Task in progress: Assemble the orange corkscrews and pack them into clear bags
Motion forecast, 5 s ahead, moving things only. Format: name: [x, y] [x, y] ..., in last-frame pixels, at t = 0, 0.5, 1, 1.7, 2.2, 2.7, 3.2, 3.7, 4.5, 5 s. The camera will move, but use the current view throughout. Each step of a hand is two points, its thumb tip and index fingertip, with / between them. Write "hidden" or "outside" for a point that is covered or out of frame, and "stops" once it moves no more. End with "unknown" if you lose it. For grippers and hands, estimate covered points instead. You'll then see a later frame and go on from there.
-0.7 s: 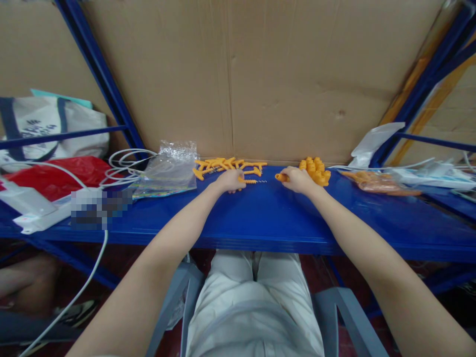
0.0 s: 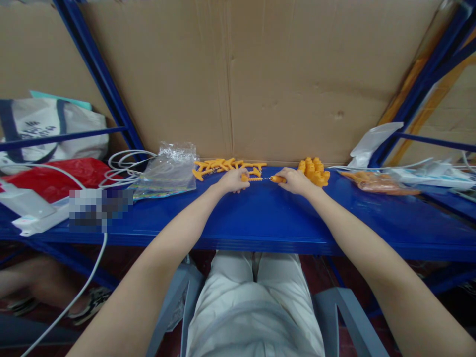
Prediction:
orange corkscrew sleeve: [278, 179] [273, 180] stops
right hand: [278, 182]/[273, 178] [274, 182]/[266, 176] [274, 179]/[267, 171] [273, 180]/[269, 168] [271, 172]/[272, 178] [271, 175]/[275, 183] [272, 173]/[273, 183] [271, 172]/[276, 182] [271, 178]/[271, 181] [272, 170]/[278, 183]

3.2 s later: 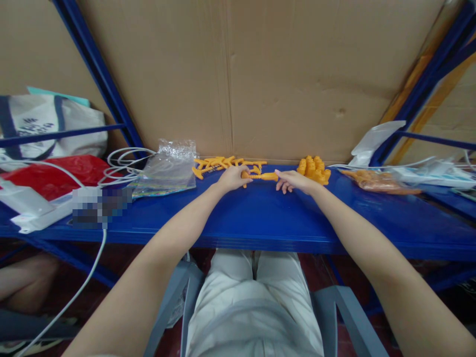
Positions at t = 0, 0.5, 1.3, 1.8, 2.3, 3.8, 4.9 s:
orange T-handle corkscrew: [253, 177] [253, 176] [253, 176] [254, 175] [255, 174] [257, 175] [263, 164]
orange corkscrew sleeve: [271, 177] [271, 176] [270, 176] [272, 175] [272, 175] [275, 177] [281, 164]
left hand: [250, 180]/[249, 176] [250, 180]/[249, 175] [252, 178]/[249, 174] [254, 178]/[250, 174] [256, 177]/[250, 173] [256, 177]/[253, 173] [251, 176]/[249, 158]
right hand: [272, 172]/[273, 181] [271, 170]/[276, 180] [271, 176]/[272, 179] [272, 168]/[278, 181] [270, 176]/[274, 175] [276, 161]/[275, 185] [281, 160]/[283, 164]

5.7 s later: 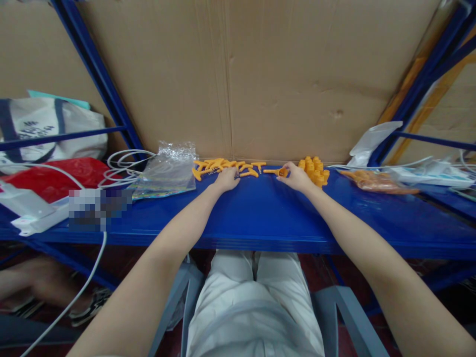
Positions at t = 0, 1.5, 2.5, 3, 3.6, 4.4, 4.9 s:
orange T-handle corkscrew: [249, 173] [248, 173] [240, 167] [244, 174] [242, 181] [250, 185] [253, 184]
orange corkscrew sleeve: hidden [316, 185] [313, 185] [308, 185] [296, 183] [288, 181] [289, 182]
left hand: [238, 178]/[239, 177] [240, 177]/[240, 178] [233, 168]/[236, 165] [240, 166]/[241, 167] [243, 160]/[241, 163] [259, 190]/[250, 187] [249, 187]/[255, 183]
right hand: [278, 177]/[280, 170] [309, 167]/[314, 167] [303, 175]/[311, 170] [302, 177]/[306, 177] [292, 179]/[294, 178] [286, 180]/[288, 176] [286, 185]/[286, 177]

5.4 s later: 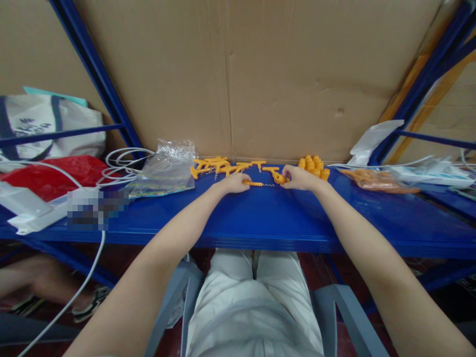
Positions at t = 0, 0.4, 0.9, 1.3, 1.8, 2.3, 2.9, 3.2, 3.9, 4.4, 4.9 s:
orange corkscrew sleeve: [283, 178] [283, 179] [285, 178] [277, 177] [279, 176] [272, 174] stops
left hand: [247, 186]/[251, 183] [248, 184]/[253, 177] [245, 181]/[249, 175] stops
right hand: [284, 185]/[283, 178] [286, 183]/[282, 177] [289, 182]/[285, 177] [280, 182]/[279, 176] [282, 180]/[280, 175] [270, 175]/[272, 171] [274, 168]/[275, 172] [271, 178]/[273, 171] [274, 168]/[274, 176] [273, 171]/[277, 181] [274, 168]/[277, 183]

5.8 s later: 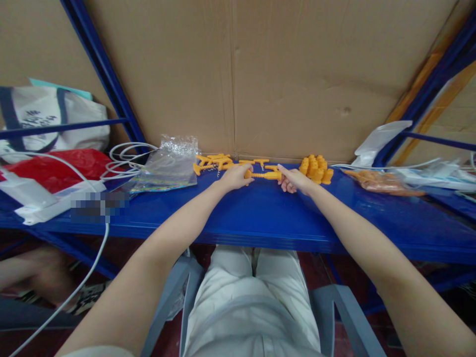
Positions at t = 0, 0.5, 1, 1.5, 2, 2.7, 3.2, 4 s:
orange T-handle corkscrew: [256, 175] [257, 175] [257, 175] [258, 174] [258, 175] [257, 176] [256, 176] [272, 158]
orange corkscrew sleeve: [274, 176] [274, 174] [274, 174] [276, 174] [275, 175] [274, 176] [273, 176] [284, 162]
right hand: [275, 162]/[275, 181] [274, 169]/[278, 177] [274, 173]/[277, 175] [275, 166]/[278, 179] [275, 166]/[276, 182] [275, 164]/[279, 185] [274, 169]/[275, 177] [281, 167]/[281, 158]

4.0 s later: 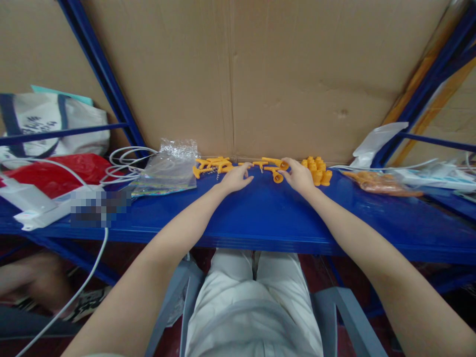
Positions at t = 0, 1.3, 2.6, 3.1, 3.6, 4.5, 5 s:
orange T-handle corkscrew: [271, 161] hidden hidden hidden hidden [277, 168] [277, 168]
orange corkscrew sleeve: [283, 165] hidden hidden hidden hidden [283, 176] [283, 176]
orange T-handle corkscrew: [260, 165] [261, 165] [254, 171] [261, 182] [260, 181] [259, 180] [257, 177]
orange corkscrew sleeve: hidden [303, 168] [303, 168] [303, 168] [303, 168] [298, 176] [291, 177]
left hand: [251, 177]/[252, 166] [254, 171]/[263, 170] [249, 179]/[257, 178] [262, 187]/[267, 176] [256, 186]/[261, 180] [252, 181]/[256, 176] [249, 183]/[253, 176]
right hand: [279, 169]/[280, 160] [276, 178]/[273, 174] [276, 179]/[273, 172] [276, 179]/[272, 172] [276, 180]/[272, 171] [293, 170]/[294, 164] [287, 181]/[288, 177]

